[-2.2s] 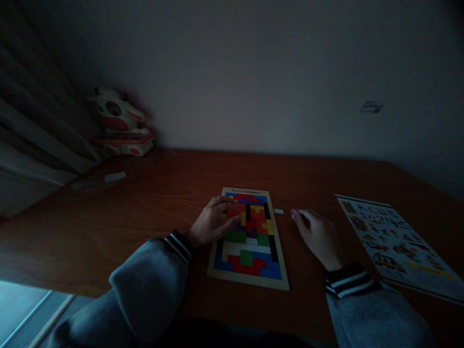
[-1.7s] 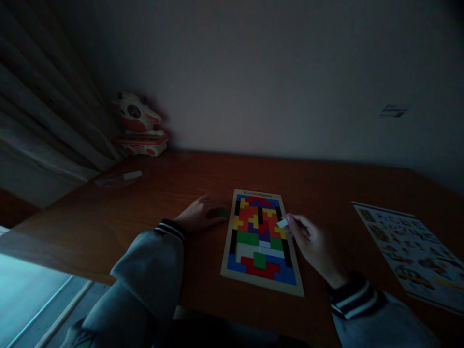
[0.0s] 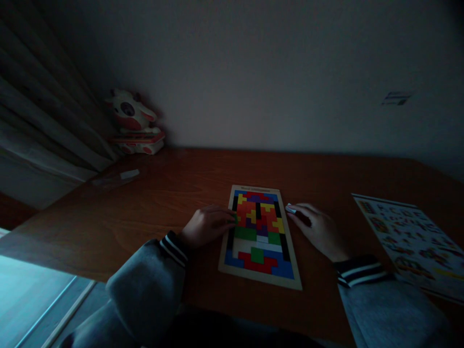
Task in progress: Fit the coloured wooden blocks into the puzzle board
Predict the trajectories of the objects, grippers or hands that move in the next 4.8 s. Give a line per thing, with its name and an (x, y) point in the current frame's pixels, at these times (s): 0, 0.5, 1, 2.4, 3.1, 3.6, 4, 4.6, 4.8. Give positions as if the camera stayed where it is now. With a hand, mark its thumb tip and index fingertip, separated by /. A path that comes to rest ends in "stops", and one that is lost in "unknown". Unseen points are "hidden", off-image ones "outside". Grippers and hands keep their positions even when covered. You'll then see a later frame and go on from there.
small green wooden block: (236, 218) (231, 214) (233, 216) (246, 237) hidden hidden hidden (263, 242) (264, 243)
small white wooden block: (289, 208) (290, 208) (290, 208) (287, 222) (292, 212) stops
small white wooden block: (262, 239) (262, 239) (262, 239) (262, 239) (262, 239) (264, 234) (275, 218) (284, 215) (284, 215)
left hand: (232, 225)/(235, 221) (230, 219)/(232, 215) (231, 221)/(232, 217) (241, 246)/(245, 243) (252, 273)/(264, 266) (252, 274)/(262, 264) (266, 253)/(270, 247) (254, 271)/(263, 264) (252, 277)/(266, 271)
right hand: (291, 214)/(286, 208) (292, 213)/(286, 210) (293, 214)/(287, 210) (288, 215)/(284, 219) (261, 241)/(271, 235) (264, 236)/(261, 239) (278, 218)/(275, 221) (285, 214)/(279, 217) (285, 213)/(280, 217)

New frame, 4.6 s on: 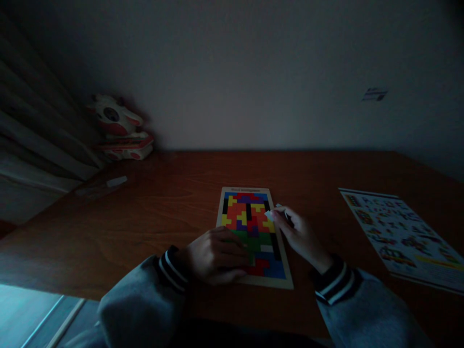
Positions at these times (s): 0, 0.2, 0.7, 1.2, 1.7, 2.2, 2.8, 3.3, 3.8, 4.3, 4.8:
small white wooden block: (279, 211) (279, 211) (279, 211) (279, 211) (279, 211) (279, 211) (279, 211) (279, 211) (277, 209) (281, 208) (241, 240)
small white wooden block: (270, 216) (269, 216) (269, 215) (260, 221) (244, 211) (248, 218) (234, 248) (231, 254) (236, 254) stops
left hand: (243, 274)/(253, 266) (242, 280)/(256, 273) (246, 272)/(256, 255) (236, 230)/(239, 221) (228, 233)/(232, 233) (229, 254)/(232, 249) (225, 245)/(231, 234) (226, 249)/(233, 235) (219, 220)/(224, 214) (235, 245)/(246, 220) (230, 215)/(234, 211)
right hand: (273, 214)/(269, 217) (273, 213)/(269, 217) (272, 214)/(269, 217) (260, 218)/(257, 221) (252, 215)/(241, 212) (248, 220)/(247, 216) (235, 251)/(234, 250) (237, 248)/(238, 243) (285, 214)/(277, 213) (288, 211)/(279, 210) (250, 245)/(243, 245)

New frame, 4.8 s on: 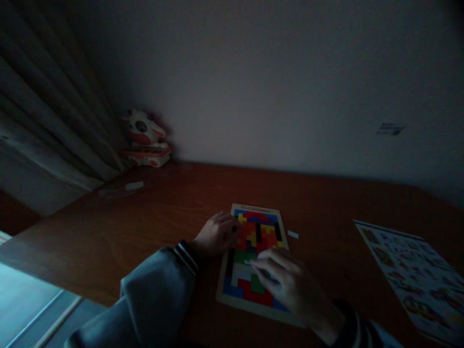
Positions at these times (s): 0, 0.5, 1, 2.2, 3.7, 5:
small white wooden block: (249, 262) (240, 268) (247, 268) stops
small white wooden block: (293, 234) (293, 234) (292, 235) (304, 253) (252, 270) hidden
left hand: (239, 233)/(242, 229) (241, 237)/(244, 234) (235, 288)/(244, 272) (231, 305)/(240, 279) (239, 291)/(244, 272) (226, 299)/(235, 263)
right hand: (258, 269)/(251, 267) (242, 280)/(233, 271) (295, 238)/(291, 230) (303, 254)/(294, 247) (263, 285)/(256, 271) (280, 304)/(279, 268)

